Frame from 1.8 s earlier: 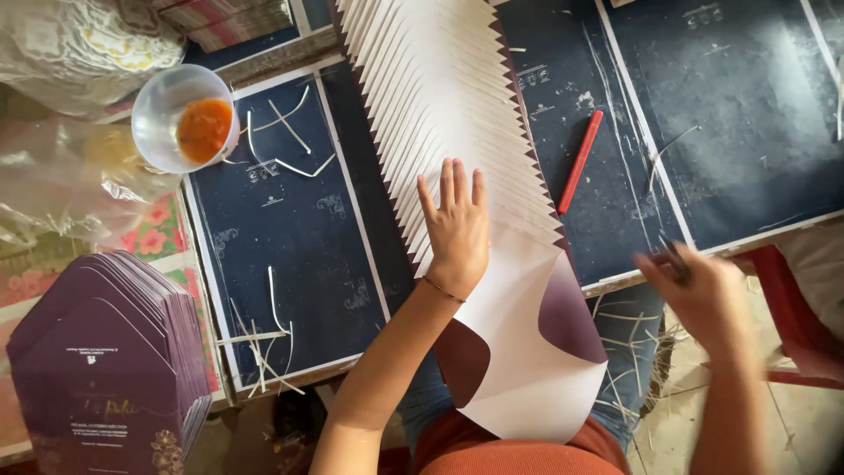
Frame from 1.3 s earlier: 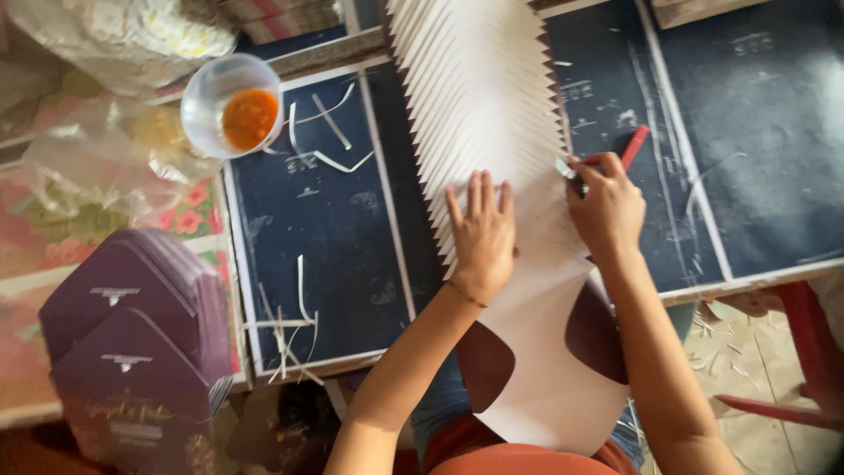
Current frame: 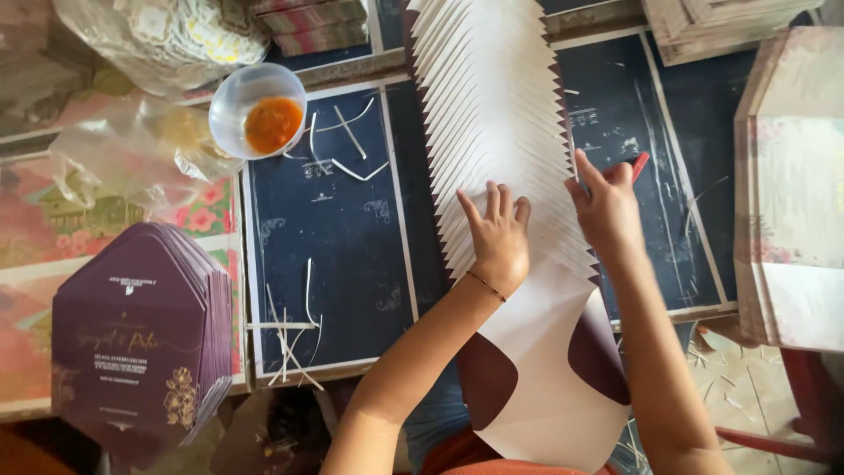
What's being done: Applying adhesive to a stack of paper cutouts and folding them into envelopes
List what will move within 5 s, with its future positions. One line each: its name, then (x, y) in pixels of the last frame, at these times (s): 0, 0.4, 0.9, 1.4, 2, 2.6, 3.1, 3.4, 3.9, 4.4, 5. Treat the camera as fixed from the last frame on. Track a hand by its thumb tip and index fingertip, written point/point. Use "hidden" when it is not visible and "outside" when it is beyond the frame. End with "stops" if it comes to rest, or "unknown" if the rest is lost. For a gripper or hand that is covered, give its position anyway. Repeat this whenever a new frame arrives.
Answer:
small metal utility knife: hidden (553, 175) (541, 169) (560, 97) (527, 161) hidden hidden hidden hidden hidden hidden
bunch of white tape backing strips: hidden hidden hidden (540, 131) (512, 156) (530, 124) outside (497, 51) outside (415, 77) (454, 65)
left hand: (515, 232)/(522, 205) (522, 276)/(523, 177) (523, 272)/(521, 174) (522, 271)/(516, 170) (525, 274)/(516, 175) (524, 273)/(516, 176) (524, 280)/(516, 173) stops
right hand: (570, 183)/(580, 152) (550, 184)/(555, 163) (539, 186)/(542, 158) (564, 131)/(563, 100) (525, 176)/(526, 143) (537, 140)/(544, 116) outside (517, 59)/(520, 43) outside (433, 68)/(433, 63) (474, 66)/(457, 46)

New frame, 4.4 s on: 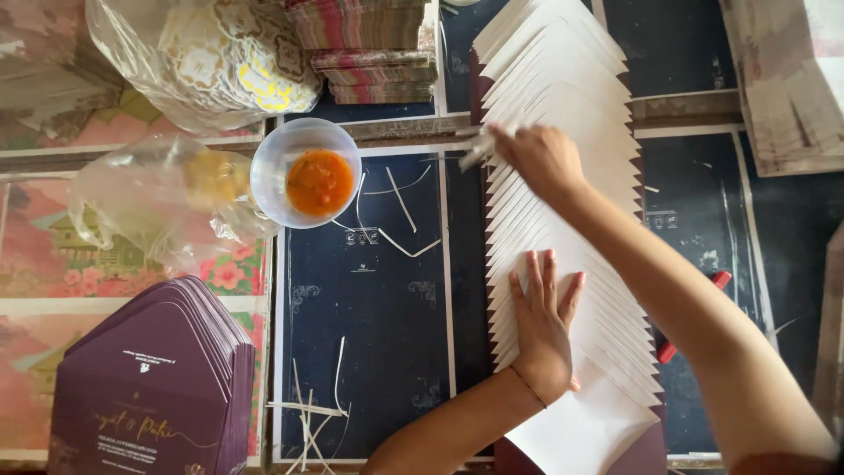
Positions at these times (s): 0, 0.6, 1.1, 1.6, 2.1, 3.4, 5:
bunch of white tape backing strips: (477, 145) (524, 143) (583, 96) (487, 239) (608, 286) (574, 404) hidden
left hand: (576, 390)/(584, 274) (575, 391)/(586, 274) (579, 335)/(578, 282) (555, 366)/(569, 336) (555, 406)/(565, 393) outside/(566, 445) (578, 399)/(573, 385)
right hand: (500, 140)/(498, 131) (548, 148)/(531, 123) (565, 129)/(548, 96) (522, 241)/(504, 217) (620, 297)/(605, 270) (599, 412)/(570, 398) outside

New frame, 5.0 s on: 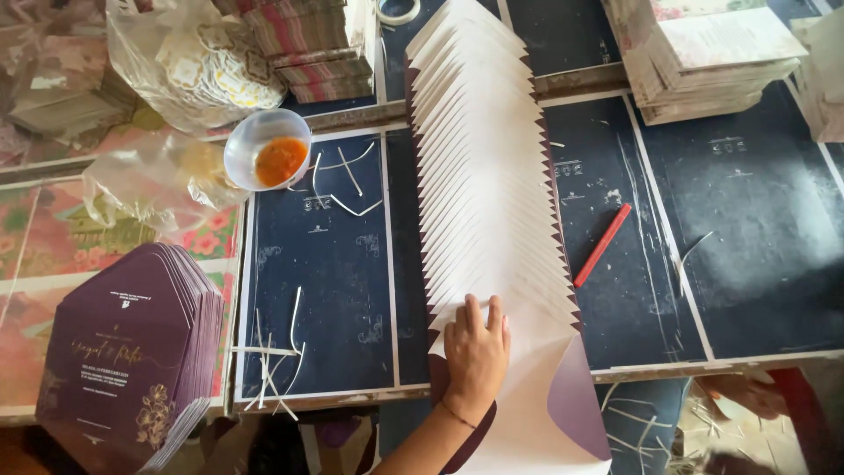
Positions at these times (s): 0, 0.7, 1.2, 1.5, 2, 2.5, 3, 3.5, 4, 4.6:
fanned stack of purple and white envelope cutouts: (491, 231) (490, 216) (487, 213) (490, 216) (504, 230) (567, 249) (615, 317) (580, 299) stops
left hand: (502, 318)/(494, 301) (503, 317)/(495, 295) (504, 317)/(490, 281) (503, 316)/(488, 282) (505, 320)/(493, 284) (517, 323)/(527, 287) (507, 351)/(522, 341) (451, 348)/(464, 322) (465, 422)/(429, 340) (468, 337)/(484, 319)
right hand: (746, 435)/(748, 440) (519, 92)/(529, 70) (519, 76)/(529, 72) (548, 65)/(538, 76) (527, 148)/(530, 102) (643, 198)/(684, 153) (727, 366)/(744, 358) (587, 343)/(586, 321) (490, 361)/(478, 334) (436, 370)/(437, 347)

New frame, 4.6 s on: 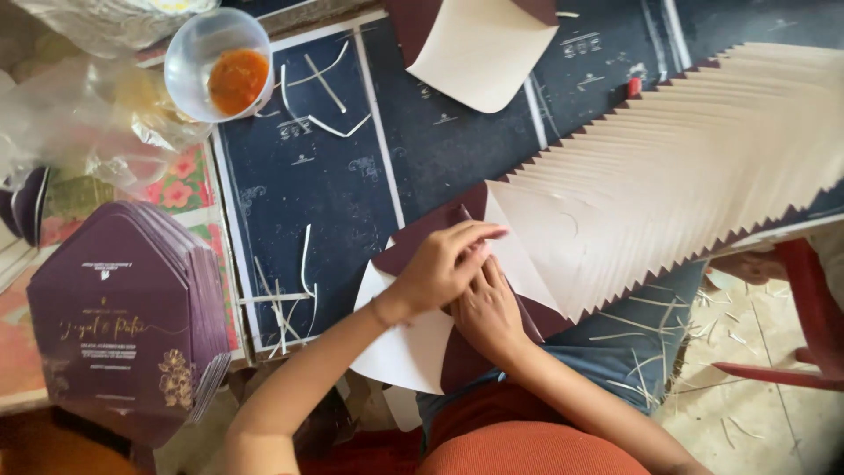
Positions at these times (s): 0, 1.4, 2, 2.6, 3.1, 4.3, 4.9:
bunch of folded purple envelopes: (448, 303) (458, 302) (448, 305) (449, 308) (478, 298) (463, 299) (488, 296)
left hand: (487, 251)/(502, 229) (498, 315)/(490, 285) (511, 302)/(501, 277) (479, 333)/(480, 303) (537, 300)/(537, 281) (510, 318)/(509, 293) (557, 286)/(565, 266)
right hand: (454, 290)/(451, 266) (476, 258)/(462, 229) (573, 246)/(598, 228) (481, 272)/(482, 232) (631, 227)/(610, 221) (530, 252)/(522, 210) (642, 225)/(626, 213)

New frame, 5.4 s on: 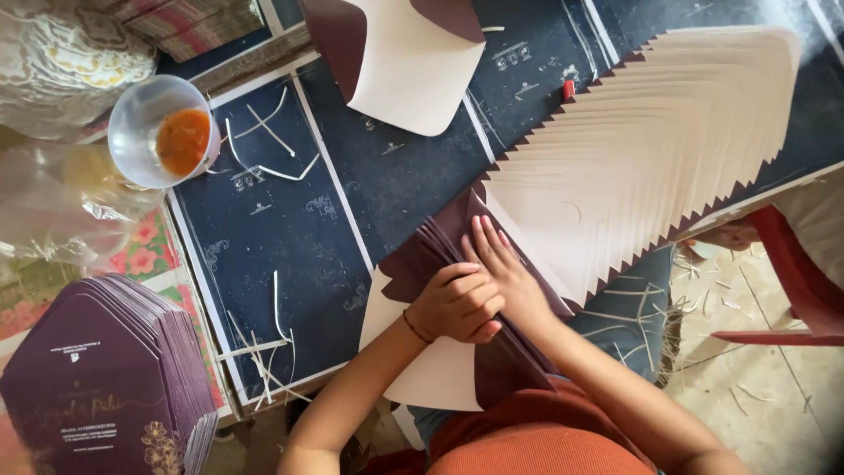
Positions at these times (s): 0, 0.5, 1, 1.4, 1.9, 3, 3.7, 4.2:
bunch of folded purple envelopes: (459, 314) (460, 319) (469, 309) (467, 307) (481, 302) (497, 293) (498, 291) (492, 296)
left hand: (501, 329)/(503, 300) (510, 320)/(514, 292) (531, 291)/(534, 267) (509, 318)/(512, 291) (552, 291)/(547, 261) (566, 273)/(559, 242) (572, 273)/(565, 242) (539, 308)/(541, 275)
right hand: (481, 270)/(465, 241) (543, 235)/(526, 216) (594, 216)/(571, 193) (515, 245)/(501, 209) (635, 191)/(609, 175) (645, 171)/(617, 169) (623, 185)/(601, 169) (519, 241)/(505, 210)

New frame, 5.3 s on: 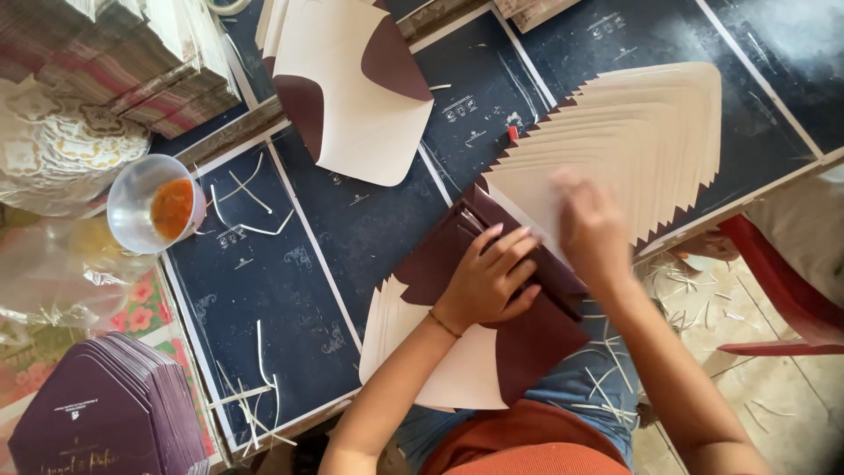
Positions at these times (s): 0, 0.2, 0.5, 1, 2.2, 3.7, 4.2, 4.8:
bunch of folded purple envelopes: (475, 314) (474, 312) (466, 317) (482, 308) (486, 304) (496, 297) (495, 303) (504, 300)
left hand: (541, 290)/(535, 263) (548, 283)/(544, 256) (515, 321)/(515, 292) (559, 273)/(551, 249) (546, 277)/(539, 259) (581, 252)/(572, 227) (553, 288)/(551, 263) (577, 260)/(568, 245)
right hand: (569, 214)/(552, 184) (604, 188)/(584, 182) (494, 259)/(482, 226) (622, 181)/(597, 174) (554, 205)/(532, 174) (653, 150)/(629, 140) (522, 226)/(508, 194) (581, 186)/(549, 155)

